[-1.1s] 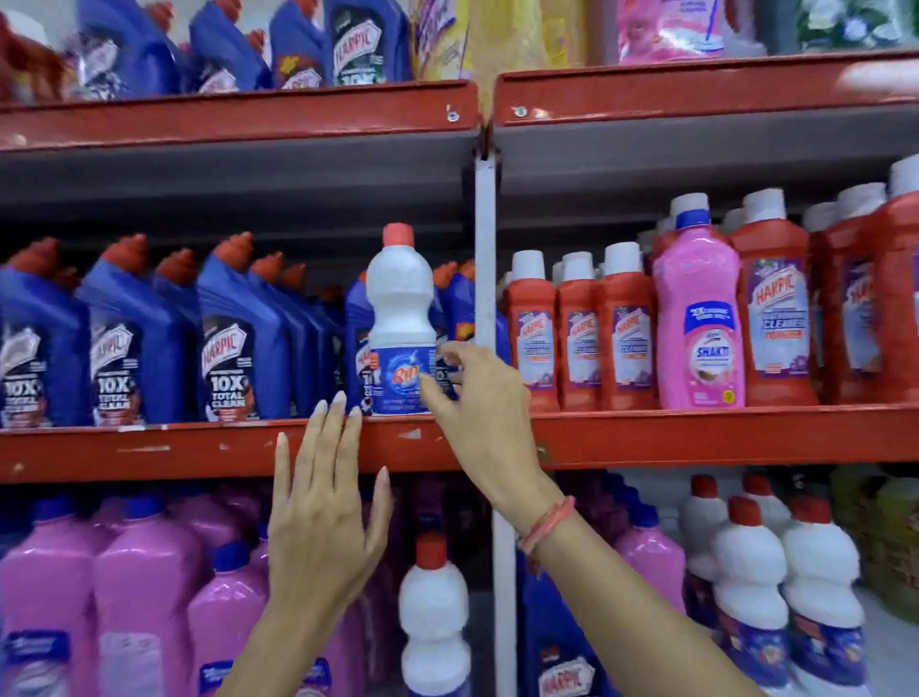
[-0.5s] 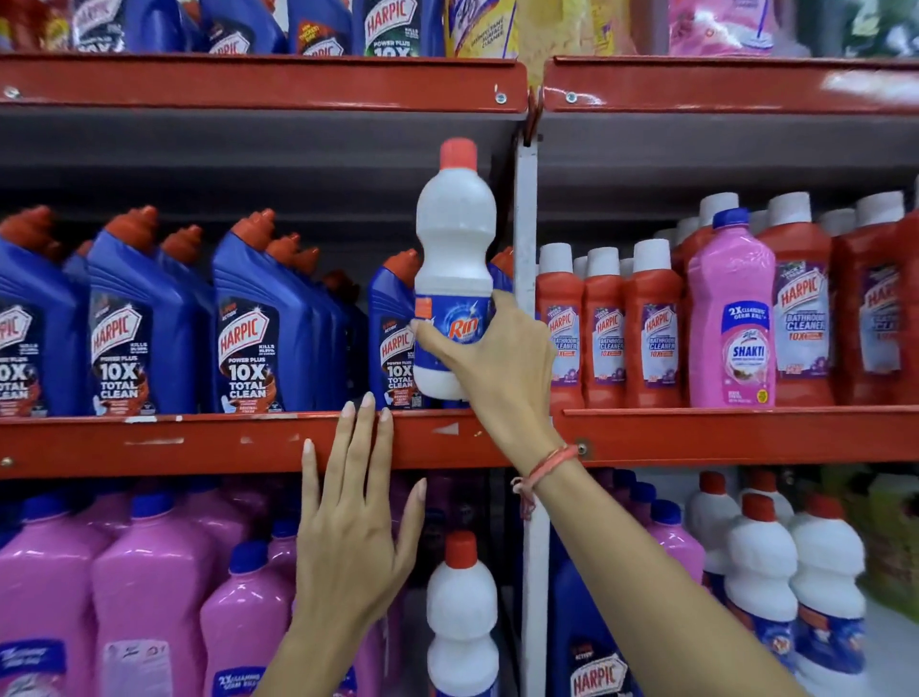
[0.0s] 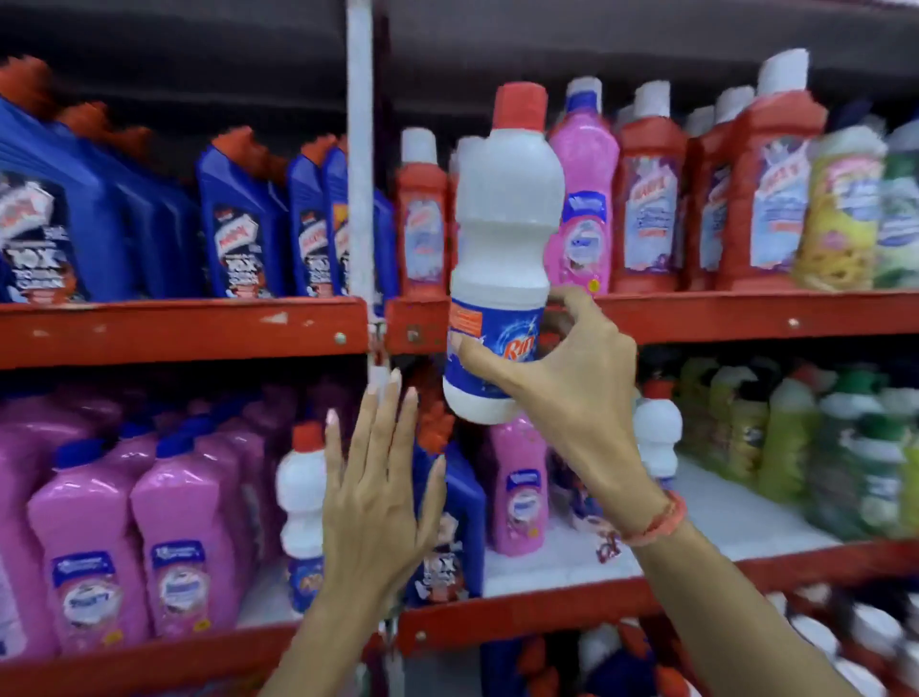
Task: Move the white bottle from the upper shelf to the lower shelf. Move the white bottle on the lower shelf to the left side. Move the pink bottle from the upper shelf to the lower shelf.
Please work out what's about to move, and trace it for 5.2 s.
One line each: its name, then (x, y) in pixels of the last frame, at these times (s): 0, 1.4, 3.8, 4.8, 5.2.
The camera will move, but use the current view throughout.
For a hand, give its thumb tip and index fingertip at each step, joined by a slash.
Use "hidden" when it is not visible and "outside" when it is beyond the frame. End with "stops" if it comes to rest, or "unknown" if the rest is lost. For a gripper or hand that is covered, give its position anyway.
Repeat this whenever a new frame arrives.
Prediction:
white Rin bottle with red cap: (503, 259) (695, 476) (700, 463) stops
white Rin bottle with red cap: (303, 520) (303, 520) (619, 468) (633, 483) (631, 491)
left hand: (433, 455)/(404, 391) (585, 565)/(557, 507) (563, 569)/(525, 513) (561, 518)/(527, 457) (508, 393)/(475, 330)
right hand: (458, 337)/(515, 301) (680, 514)/(731, 476) (615, 542)/(648, 478) (642, 457)/(667, 422) (558, 263)/(623, 225)

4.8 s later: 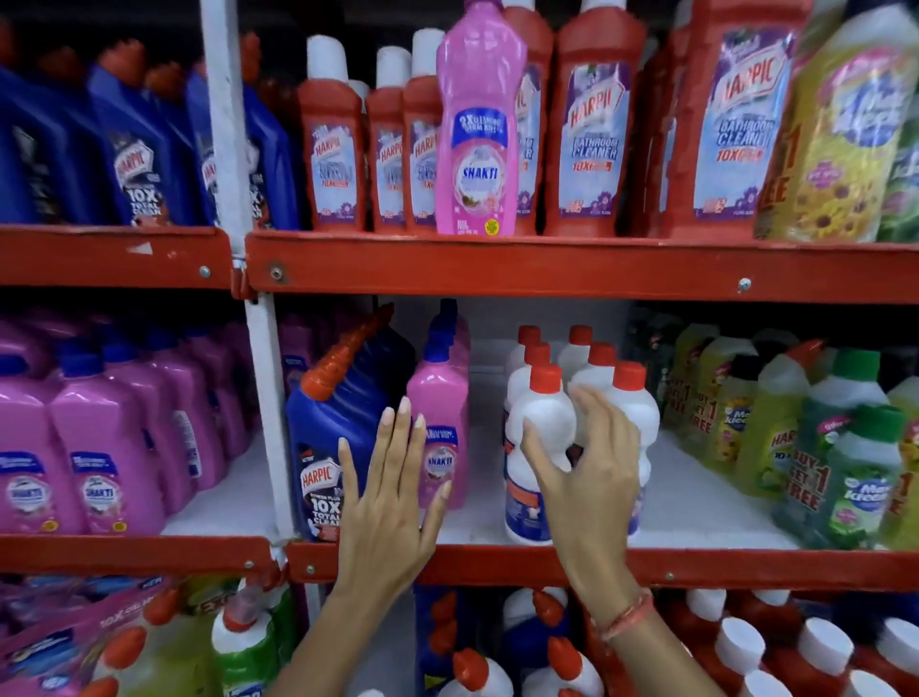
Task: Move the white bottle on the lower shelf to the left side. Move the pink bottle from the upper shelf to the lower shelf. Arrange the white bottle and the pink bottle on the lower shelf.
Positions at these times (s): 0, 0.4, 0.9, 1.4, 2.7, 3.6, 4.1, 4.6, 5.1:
white Rin bottle with red cap: (633, 438) (633, 438) (633, 438) (633, 438) (633, 438) (612, 450) stops
pink Shakti bottle with blue cap: (478, 122) (482, 125) (498, 119) (510, 162) (453, 445) (425, 445) stops
left hand: (443, 478)/(415, 413) (379, 344)/(340, 274) (368, 342)/(337, 273) (353, 358)/(325, 289) (386, 407)/(360, 342) (635, 510)/(608, 473) (601, 477)/(597, 472) (556, 497)/(573, 507) (513, 495)/(521, 472)
right hand: (531, 426)/(569, 391) (425, 200)/(516, 155) (425, 163)/(527, 111) (415, 220)/(537, 156) (406, 502)/(475, 450) (665, 462)/(625, 463) (689, 473)/(641, 502) (694, 488)/(652, 481) (585, 458)/(544, 455)

